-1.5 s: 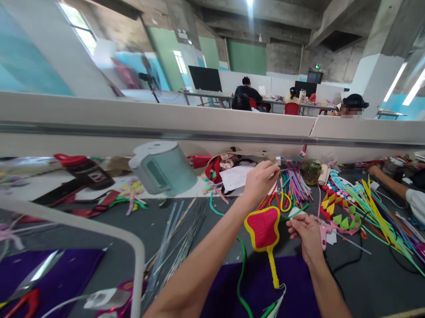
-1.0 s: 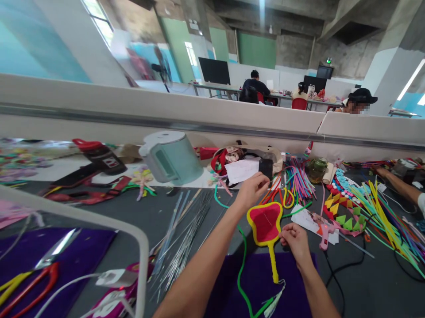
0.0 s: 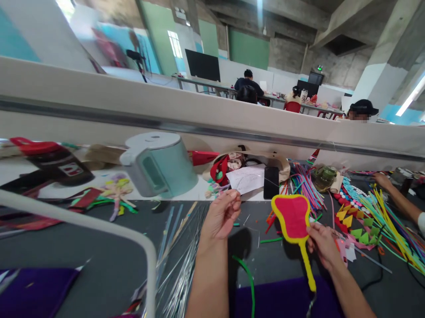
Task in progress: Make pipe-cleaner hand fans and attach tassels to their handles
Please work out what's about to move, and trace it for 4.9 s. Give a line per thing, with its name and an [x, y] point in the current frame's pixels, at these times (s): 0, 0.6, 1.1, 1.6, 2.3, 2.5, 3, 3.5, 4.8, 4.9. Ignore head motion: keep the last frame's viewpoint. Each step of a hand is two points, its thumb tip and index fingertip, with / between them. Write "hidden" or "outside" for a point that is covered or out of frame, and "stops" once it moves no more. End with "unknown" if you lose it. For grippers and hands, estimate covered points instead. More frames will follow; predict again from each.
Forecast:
red and yellow pipe-cleaner fan: [294, 223] [300, 178] [299, 182] stops
thin metal wire: [248, 183] [243, 193] [249, 189] [264, 187] [290, 200] [293, 215] [304, 209] [302, 213] [299, 208] [299, 208]
short red pipe-cleaner piece: hidden [283, 231] [283, 231] [283, 231] [297, 220] [301, 217] [311, 208] [302, 212] [302, 206] [302, 206]
left hand: [240, 194]/[237, 197] [228, 197]/[222, 202] [234, 199]/[227, 204] [253, 204]/[245, 211] [284, 203]/[278, 204] [289, 206]/[283, 210] [304, 211]/[299, 216] [308, 220]/[304, 225] [300, 210]/[302, 213] [300, 210]/[303, 213]
right hand: [305, 227]/[305, 230] [307, 180]/[306, 181] [307, 181]/[306, 181] [309, 191]/[311, 190] [291, 224]/[287, 222] [286, 229]/[282, 231] [311, 211]/[310, 209] [306, 215]/[307, 216] [304, 204]/[303, 210] [303, 203]/[303, 210]

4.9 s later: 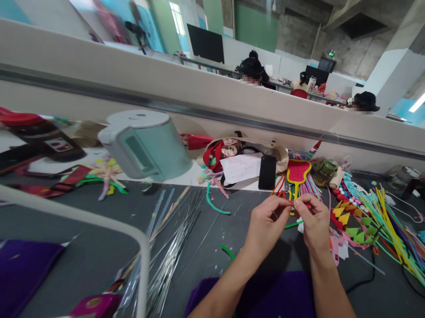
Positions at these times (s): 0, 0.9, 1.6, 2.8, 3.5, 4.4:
thin metal wire: [291, 205] [290, 207] [290, 208] [280, 206] [279, 213] [284, 204]
short red pipe-cleaner piece: [293, 204] [291, 205] [291, 206] [283, 199] [283, 206] [286, 198]
left hand: [291, 207]/[294, 211] [293, 211]/[290, 214] [291, 214]/[290, 213] [287, 203]/[283, 207] [288, 211]/[284, 214] [286, 203]/[288, 205]
right hand: [296, 201]/[295, 208] [294, 203]/[295, 210] [294, 203]/[296, 210] [289, 201]/[288, 199] [286, 205]/[286, 210] [288, 198]/[288, 203]

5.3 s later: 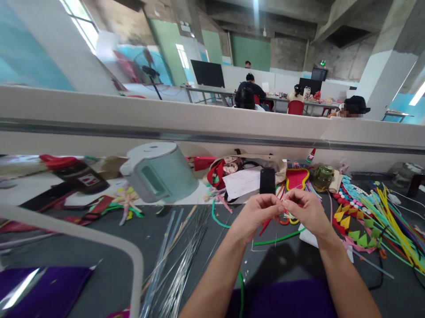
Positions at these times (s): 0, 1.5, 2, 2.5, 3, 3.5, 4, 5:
thin metal wire: [276, 221] [288, 226] [285, 239] [284, 238] [286, 223] [288, 218] [282, 246] [282, 229]
short red pipe-cleaner piece: [281, 202] [295, 205] [293, 209] [292, 208] [291, 210] [291, 208] [292, 218] [288, 220]
left hand: [287, 208]/[281, 212] [294, 211]/[297, 214] [300, 212]/[293, 218] [294, 212]/[292, 218] [292, 214]/[291, 220] [292, 214]/[292, 219] [294, 224]/[294, 224] [288, 218]/[285, 224]
right hand: [283, 202]/[284, 207] [295, 203]/[298, 208] [295, 209]/[296, 212] [293, 207]/[296, 212] [292, 208]/[293, 214] [291, 208]/[294, 213] [292, 218]/[292, 220] [284, 215]/[287, 220]

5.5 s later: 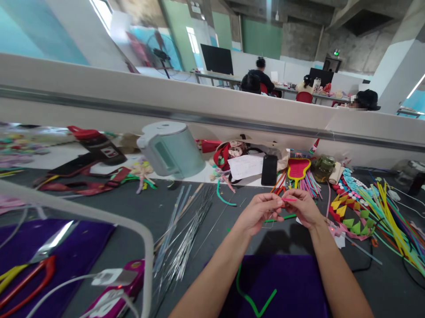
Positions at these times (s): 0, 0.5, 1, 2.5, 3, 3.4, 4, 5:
thin metal wire: [279, 207] [279, 207] [277, 207] [275, 209] [263, 247] [261, 248] [263, 250] [265, 251]
short red pipe-cleaner piece: [288, 200] [284, 199] [278, 195] [275, 200] [274, 201] [275, 199] [281, 207] [283, 209]
left hand: [285, 203]/[281, 205] [286, 205]/[282, 208] [284, 204]/[281, 208] [282, 207]/[278, 211] [282, 210]/[280, 211] [281, 209]/[277, 213] [280, 211]/[278, 213] [282, 210]/[281, 211]
right hand: [286, 198]/[284, 199] [284, 200]/[284, 202] [285, 198]/[283, 189] [278, 201]/[280, 205] [281, 207]/[281, 207] [278, 206]/[277, 205] [283, 206]/[281, 206] [281, 210]/[282, 208]

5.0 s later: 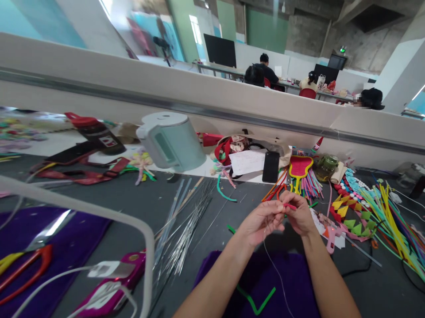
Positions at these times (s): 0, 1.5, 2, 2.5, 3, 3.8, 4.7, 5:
thin metal wire: [267, 250] [272, 248] [272, 248] [266, 247] [264, 246] [259, 248] [266, 254] [258, 251]
short red pipe-cleaner piece: [286, 208] [288, 203] [286, 198] [286, 201] [283, 199] [283, 197] stops
left hand: [285, 209]/[283, 210] [291, 209]/[285, 211] [290, 207]/[287, 210] [289, 207]/[283, 210] [288, 203]/[282, 208] [284, 198]/[282, 201] [285, 199]/[288, 204] [288, 199]/[286, 202]
right hand: [284, 209]/[285, 206] [288, 201]/[289, 206] [288, 201]/[288, 202] [286, 202]/[285, 202] [284, 199]/[285, 202] [284, 199]/[284, 197] [285, 194]/[288, 196] [286, 196]/[285, 195]

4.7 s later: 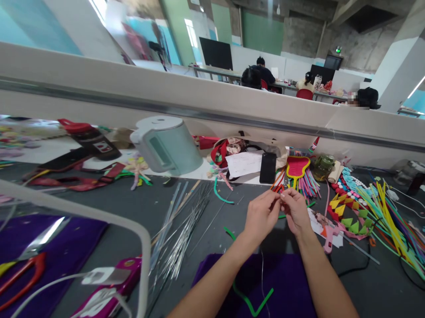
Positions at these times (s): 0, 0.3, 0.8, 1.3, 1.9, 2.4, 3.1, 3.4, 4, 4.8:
thin metal wire: [262, 255] [254, 253] [262, 253] [247, 255] [267, 255] [250, 257] [241, 257] [277, 211] [262, 255] [262, 257]
short red pipe-cleaner piece: [280, 195] [278, 195] [280, 193] [283, 198] [284, 196] [283, 199] [285, 201] [287, 203] [283, 198] [282, 197]
left hand: [280, 200]/[284, 205] [283, 200]/[281, 203] [279, 197]/[282, 202] [283, 200]/[280, 203] [286, 199]/[285, 204] [285, 203]/[281, 206] [286, 204]/[282, 207] [288, 207]/[284, 209] [286, 202]/[285, 207] [282, 202]/[282, 208]
right hand: [280, 195]/[284, 197] [281, 197]/[280, 196] [280, 195]/[281, 198] [286, 197]/[285, 194] [286, 193]/[285, 197] [284, 199]/[282, 199] [287, 202]/[285, 202] [288, 201]/[286, 202] [286, 196]/[286, 197] [283, 198]/[284, 199]

